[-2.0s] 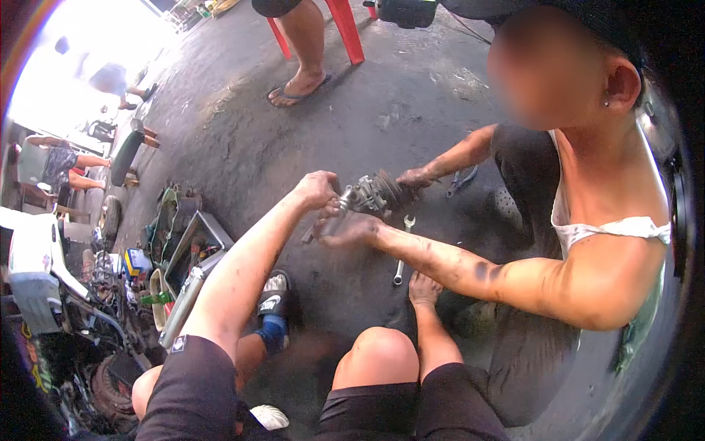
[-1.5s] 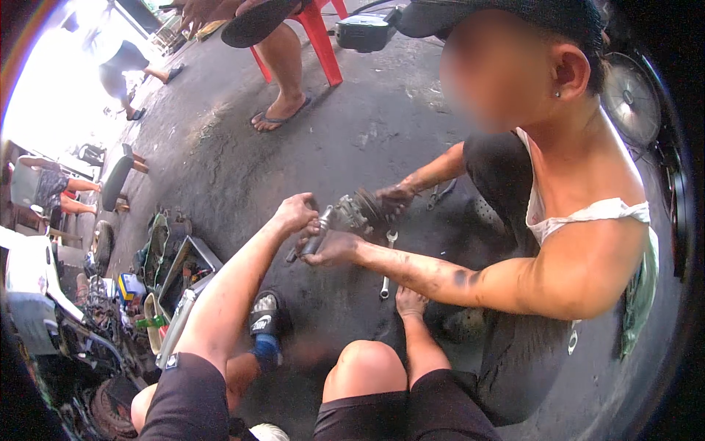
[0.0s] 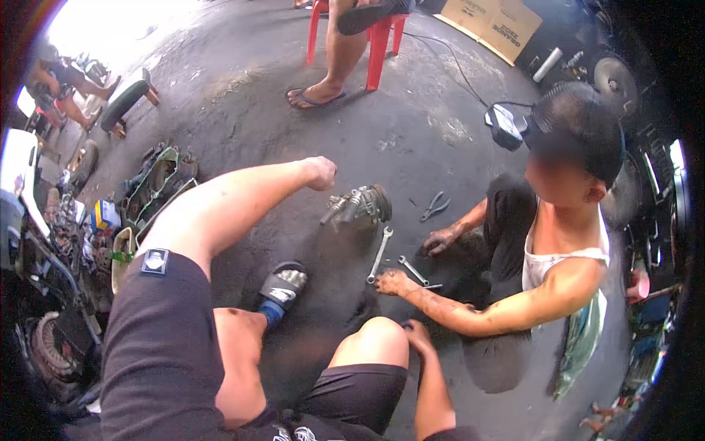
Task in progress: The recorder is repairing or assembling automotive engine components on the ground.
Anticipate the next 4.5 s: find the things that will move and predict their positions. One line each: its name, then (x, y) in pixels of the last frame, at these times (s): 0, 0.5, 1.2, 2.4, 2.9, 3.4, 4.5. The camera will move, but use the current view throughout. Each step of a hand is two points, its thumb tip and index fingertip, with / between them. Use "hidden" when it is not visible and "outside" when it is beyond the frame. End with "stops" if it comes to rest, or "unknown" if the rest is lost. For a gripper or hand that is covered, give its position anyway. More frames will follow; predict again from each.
left hand: (327, 184)/(325, 180) (351, 196)/(344, 193) stops
right hand: (404, 326)/(403, 325) (400, 205)/(401, 201) (364, 184)/(368, 180) (357, 190)/(367, 186) (362, 187)/(370, 182) (360, 193)/(369, 185) (361, 192)/(370, 190)

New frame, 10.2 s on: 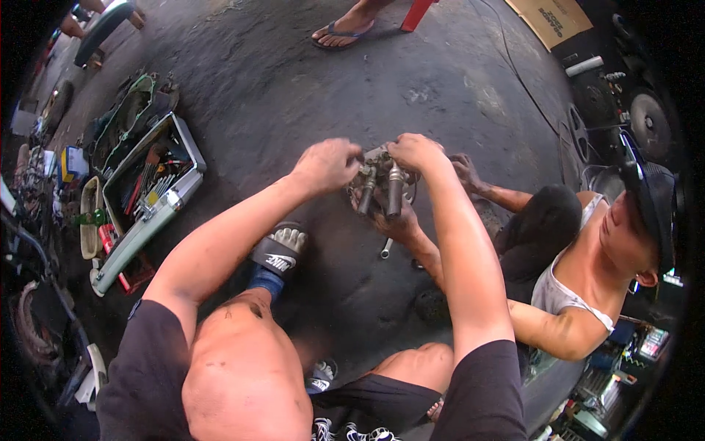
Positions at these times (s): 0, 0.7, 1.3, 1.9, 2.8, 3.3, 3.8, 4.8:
metal compressor with pulley and hose stubs: (381, 172) (370, 177) (369, 180) (380, 181) stops
left hand: (352, 164)/(354, 151) (373, 160)/(365, 146) (371, 168)/(367, 157) (374, 165)/(368, 152) (378, 166)/(373, 152) (376, 166)/(373, 153) (376, 173)/(369, 155) (377, 175)/(371, 159)
right hand: (391, 148)/(399, 143) (384, 155)/(386, 144) (380, 157)/(381, 150) (389, 156)/(392, 151) stops

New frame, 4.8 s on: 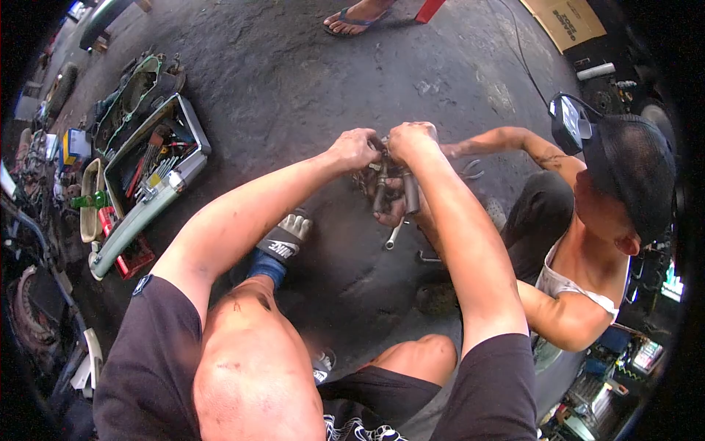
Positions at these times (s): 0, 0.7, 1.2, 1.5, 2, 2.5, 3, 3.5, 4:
left hand: (385, 163)/(380, 147) (383, 158)/(377, 143) (381, 159)/(375, 144) (373, 154)/(370, 144) (372, 153)/(365, 146) (370, 155)/(367, 148) (376, 159)/(376, 149) (371, 157)/(375, 149) (369, 161)/(376, 149)
right hand: (397, 148)/(399, 142) (394, 146)/(395, 140) (389, 146)/(393, 137) (378, 146)/(381, 134) (421, 136)/(423, 130) (378, 142)/(380, 134) (388, 147)/(389, 138) (392, 151)/(393, 140) (394, 151)/(397, 142)

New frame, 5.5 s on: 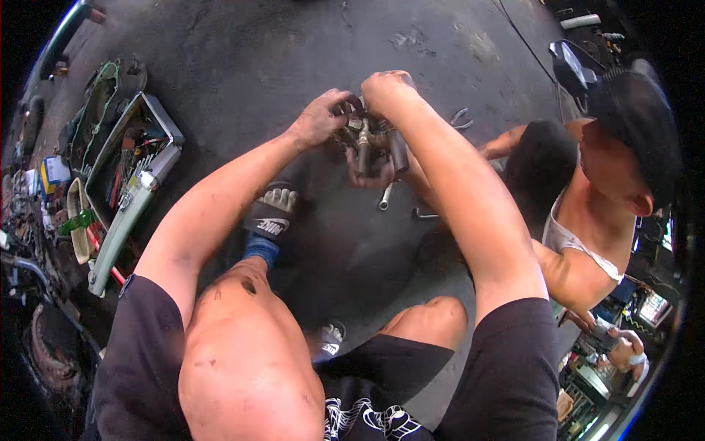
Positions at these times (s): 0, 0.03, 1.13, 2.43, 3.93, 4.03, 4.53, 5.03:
metal compressor with pulley and hose stubs: (367, 126) (367, 125) (368, 124) (379, 115) (370, 118) (363, 117) (372, 120) (370, 118)
silver combination wrench: hidden hidden hidden (347, 116) (336, 102) (339, 103) (333, 127) (333, 148)
left hand: (348, 120)/(355, 105) (348, 120)/(355, 105) (348, 114)/(354, 102) (346, 121)/(355, 111) (327, 106)/(320, 99) (332, 103)/(326, 99) (329, 129)/(323, 128) (335, 148)/(333, 142)
right hand: (379, 107)/(377, 101) (378, 106)/(375, 99) (378, 103)/(378, 98) (421, 202)/(430, 193) (402, 110)/(411, 111) (381, 110)/(383, 120) (377, 117)/(375, 134) (378, 117)/(375, 134)

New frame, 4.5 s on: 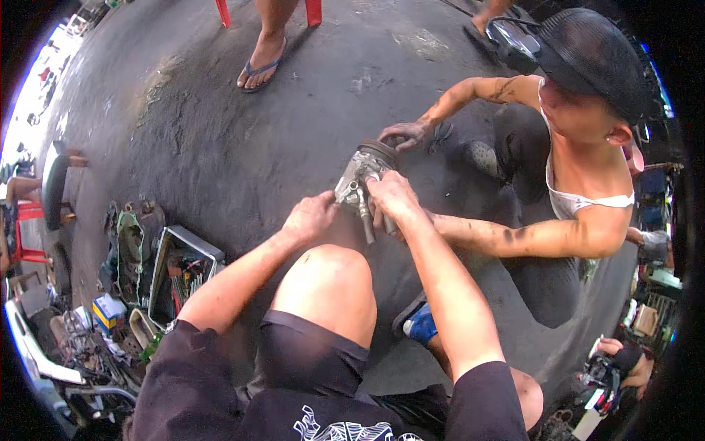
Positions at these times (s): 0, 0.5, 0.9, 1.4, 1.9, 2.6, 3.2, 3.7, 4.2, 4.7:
silver combination wrench: (338, 201) (346, 215) (331, 196) (350, 165) (331, 176) (351, 219) (338, 176) (354, 188) (374, 223) (383, 211)
left hand: (336, 205)/(331, 203) (348, 216)/(344, 209) (328, 200)/(321, 206) (338, 166)/(344, 161) (326, 186)/(320, 182) (356, 214)/(356, 207) (330, 175)/(330, 173) (340, 188)/(348, 181) (376, 221)/(373, 216) (396, 217)/(401, 218)
right hand: (369, 177)/(374, 189) (369, 180)/(373, 192) (368, 180)/(372, 190) (367, 180)/(370, 195) (371, 177)/(374, 188) (372, 179)/(372, 191) (367, 193)/(375, 194) (384, 192)/(377, 181) (391, 182)/(401, 164) (390, 193)/(389, 166)

